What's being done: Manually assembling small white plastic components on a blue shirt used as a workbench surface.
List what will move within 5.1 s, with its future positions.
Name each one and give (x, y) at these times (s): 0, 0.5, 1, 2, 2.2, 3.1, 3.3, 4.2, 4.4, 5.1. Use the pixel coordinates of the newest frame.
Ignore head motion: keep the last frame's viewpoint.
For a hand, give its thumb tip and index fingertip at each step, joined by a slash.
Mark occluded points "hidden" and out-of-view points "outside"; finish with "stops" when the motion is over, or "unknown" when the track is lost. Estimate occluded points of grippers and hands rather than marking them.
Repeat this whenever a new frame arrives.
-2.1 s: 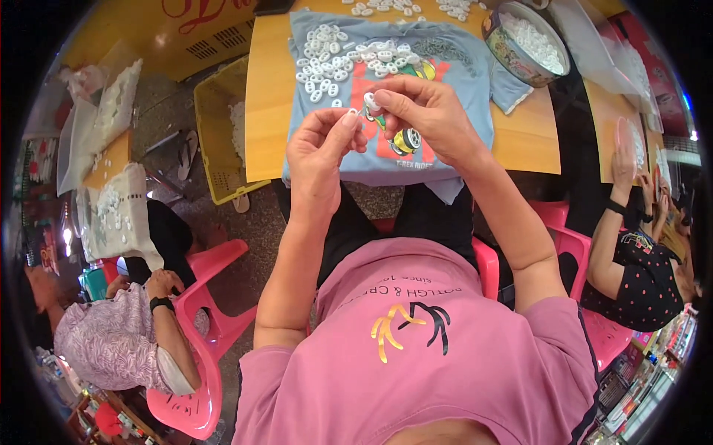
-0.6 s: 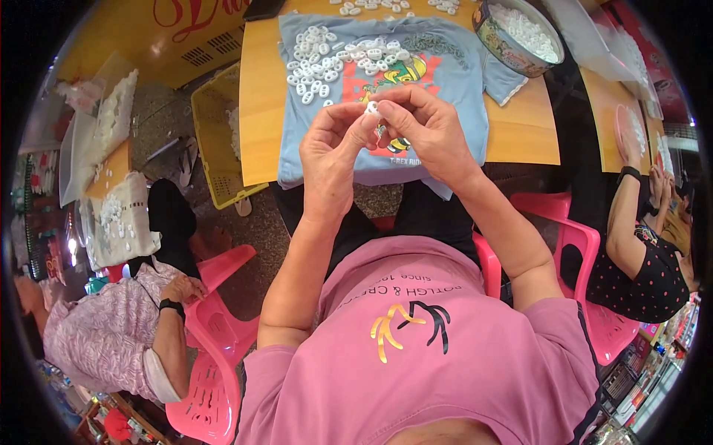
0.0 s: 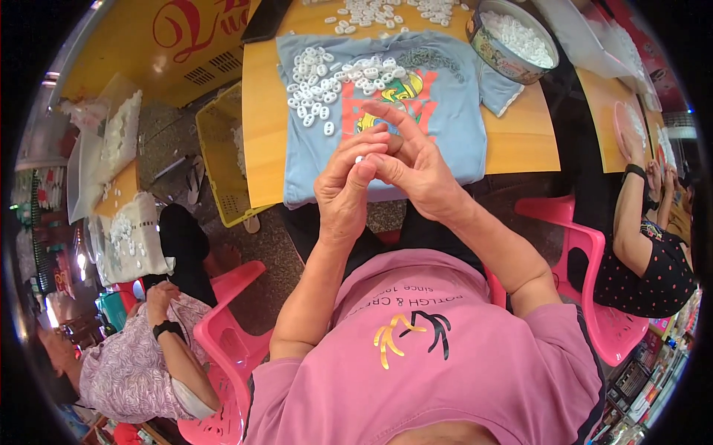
white oval plastic shell: (360, 160) (235, 142) hidden hidden hidden hidden hidden hidden hidden hidden
small white plastic insert: hidden hidden hidden (347, 97) (347, 99) (350, 112) (358, 114) (394, 133) (397, 133) (405, 136)
left hand: (370, 165)/(382, 147) (246, 140)/(238, 130) (281, 133)/(257, 116) (335, 141)/(330, 124) (331, 141)/(326, 125) (343, 129)/(340, 116) (355, 125)/(353, 116) (395, 140)/(394, 135) stops
right hand: (374, 155)/(369, 105) (386, 104)/(382, 97) (348, 78)/(345, 70) (357, 110)/(350, 102) (352, 108)/(348, 99) (358, 107)/(351, 111) (368, 115)/(361, 112) (405, 132)/(399, 127) (409, 136)/(404, 129) (412, 143)/(411, 133)

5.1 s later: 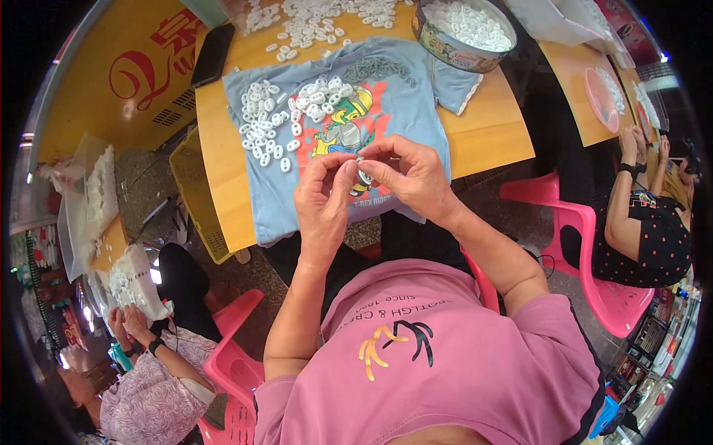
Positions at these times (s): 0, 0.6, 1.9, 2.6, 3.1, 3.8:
tiny metal spring: hidden hidden hidden hidden (396, 103) (356, 150)
right hand: (367, 166)/(364, 155) (393, 120)/(393, 112) (427, 95)/(420, 89) (415, 104)/(416, 97) (402, 107)/(401, 99) (363, 150)/(355, 142)

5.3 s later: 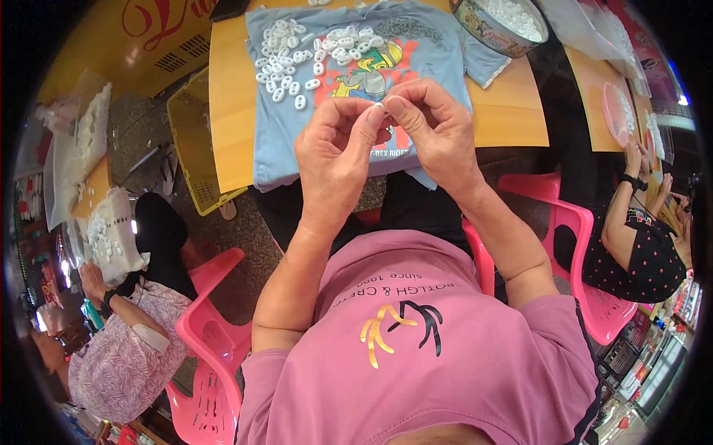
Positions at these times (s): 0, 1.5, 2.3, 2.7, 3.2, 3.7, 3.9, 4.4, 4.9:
small white plastic insert: (379, 105) (373, 108) (346, 126) (277, 147) (279, 139) (329, 105) (343, 104) (359, 98) (364, 97)
white oval plastic shell: (300, 101) (300, 101) (300, 101) (300, 102) (300, 98) (354, 95) (370, 94) (383, 91) (380, 93)
left hand: (377, 110)/(375, 111) (371, 113)/(371, 114) (345, 130)/(346, 129) (274, 151)/(278, 150) (275, 144)/(280, 142) (323, 109)/(330, 107) (337, 109)/(342, 105) (356, 100)/(358, 100) (360, 100)/(362, 101)
right hand: (392, 104)/(389, 102) (384, 111)/(389, 108) (353, 129)/(360, 129) (319, 101)/(313, 96) (309, 99)/(300, 92) (367, 96)/(342, 88) (380, 89)/(358, 81) (398, 86)/(380, 74) (393, 93)/(380, 77)

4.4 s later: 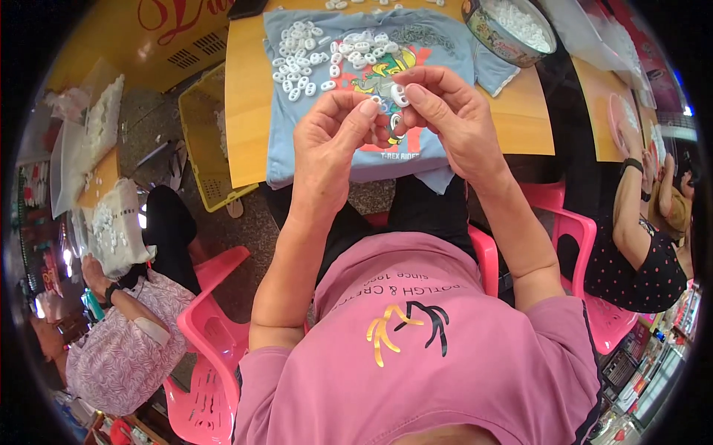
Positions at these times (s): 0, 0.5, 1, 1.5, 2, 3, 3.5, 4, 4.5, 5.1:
white oval plastic shell: (399, 95) (396, 96) (396, 93) (387, 100) (379, 104) (368, 144) (337, 130) hidden hidden hidden
left hand: (372, 102)/(374, 102) (376, 102)/(378, 104) (372, 103)/(374, 105) (375, 104)/(377, 106) (372, 104)/(375, 105) (377, 155)/(397, 129) (341, 132)/(359, 114) (195, 118)/(172, 113) (279, 103)/(269, 81) (318, 94)/(320, 78)
right hand: (413, 91)/(396, 78) (408, 97)/(396, 82) (409, 94)/(395, 80) (402, 99)/(389, 85) (390, 104)/(378, 89) (380, 143)/(375, 79) (350, 131)/(342, 84) (347, 54)/(343, 48) (334, 71)/(335, 65) (376, 73)/(370, 61)

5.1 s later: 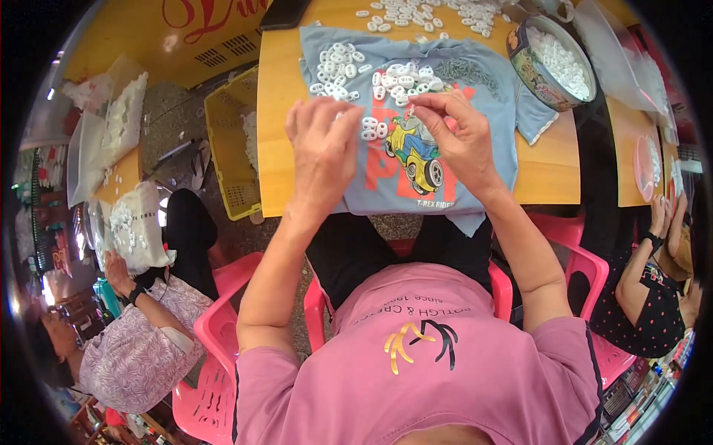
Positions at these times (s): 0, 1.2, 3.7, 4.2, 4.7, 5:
small white plastic insert: (410, 108) (429, 163) (400, 161) (399, 158) (397, 155) (396, 152)
left hand: (358, 129)/(361, 114) (422, 169)/(417, 161) (398, 166)/(397, 156) unknown
right hand: (420, 115)/(415, 101) (439, 175)/(435, 159) (502, 118)/(503, 110) (499, 100)/(504, 99) (502, 92)/(510, 92) (500, 109)/(494, 102)

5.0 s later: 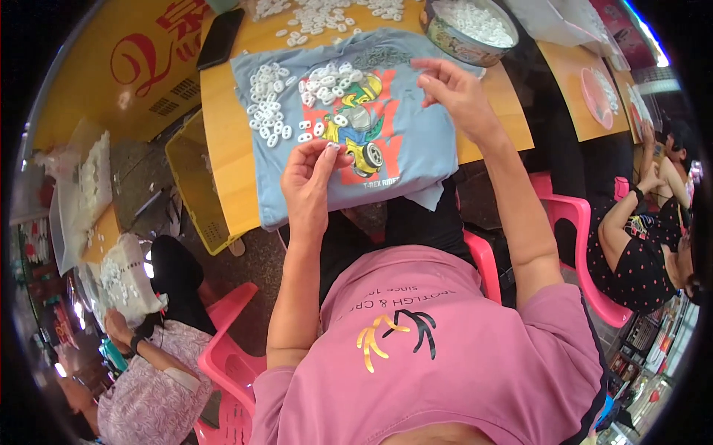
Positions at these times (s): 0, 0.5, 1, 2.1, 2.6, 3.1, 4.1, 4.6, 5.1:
small white plastic insert: (333, 146) (350, 140) (352, 148) (353, 150) (351, 150) (350, 146) (363, 151) (360, 169) (320, 168)
tiny metal spring: (418, 73) (357, 126) (360, 135) (359, 141) (357, 144) (355, 141) hidden hidden hidden
left hand: (332, 148)/(330, 143) (346, 147)/(346, 144) (351, 156)/(349, 153) (353, 158)/(352, 153) (353, 157)/(352, 152) (351, 152)/(350, 148) (365, 157)/(362, 155) (360, 172)/(360, 170) (322, 172)/(322, 171)
right hand: (421, 79)/(416, 75) (371, 126)/(358, 124) (370, 135)/(359, 133) (369, 138)/(360, 134) (366, 142)/(360, 137) (367, 141)/(361, 138) (378, 155)/(379, 148) (374, 172)/(375, 167) (351, 115)/(352, 108)

